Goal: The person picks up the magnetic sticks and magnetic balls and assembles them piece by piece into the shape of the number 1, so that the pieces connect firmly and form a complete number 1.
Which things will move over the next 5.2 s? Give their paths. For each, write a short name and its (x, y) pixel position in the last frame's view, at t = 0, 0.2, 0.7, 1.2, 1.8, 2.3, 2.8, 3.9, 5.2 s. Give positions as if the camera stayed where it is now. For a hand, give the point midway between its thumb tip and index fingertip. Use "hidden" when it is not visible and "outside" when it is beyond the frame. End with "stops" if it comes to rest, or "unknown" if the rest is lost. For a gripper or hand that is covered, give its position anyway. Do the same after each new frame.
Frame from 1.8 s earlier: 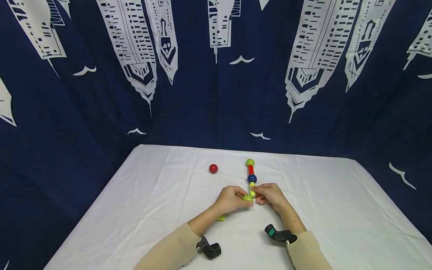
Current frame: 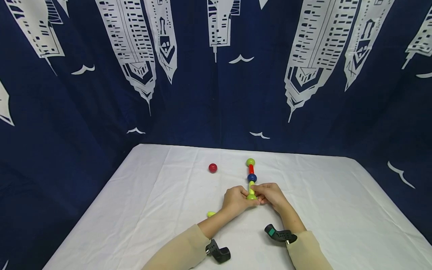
lime green magnetic stick: (212, 214) (212, 214) (212, 214) (212, 214) (212, 214) (212, 214) (214, 217) (217, 216) (246, 208)
left hand: (259, 200) (259, 200) (258, 199) (258, 199) (258, 200) (242, 196) (227, 212) (226, 218) (253, 203)

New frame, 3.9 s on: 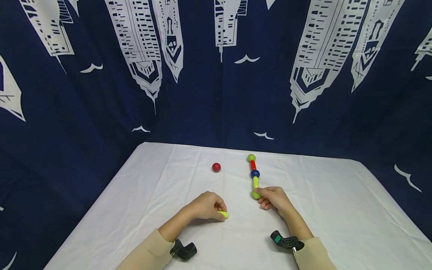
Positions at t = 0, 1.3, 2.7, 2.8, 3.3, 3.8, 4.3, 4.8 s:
lime green magnetic stick: (221, 214) (250, 206) (256, 206) stops
left hand: (229, 217) (256, 203) (262, 203) stops

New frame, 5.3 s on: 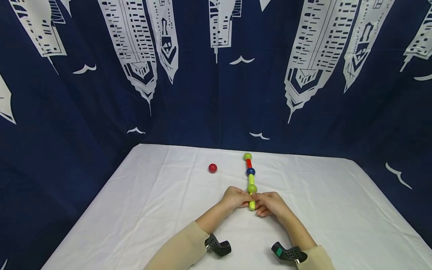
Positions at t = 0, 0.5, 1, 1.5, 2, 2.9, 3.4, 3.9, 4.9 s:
red magnetic ball: (213, 168) (213, 168) (213, 168) (213, 168) (213, 168) (213, 168) (220, 174) (227, 184) (239, 203)
left hand: (257, 198) (258, 196) (252, 193) (225, 177) (215, 167) (219, 168) (227, 174) (234, 185) (246, 205)

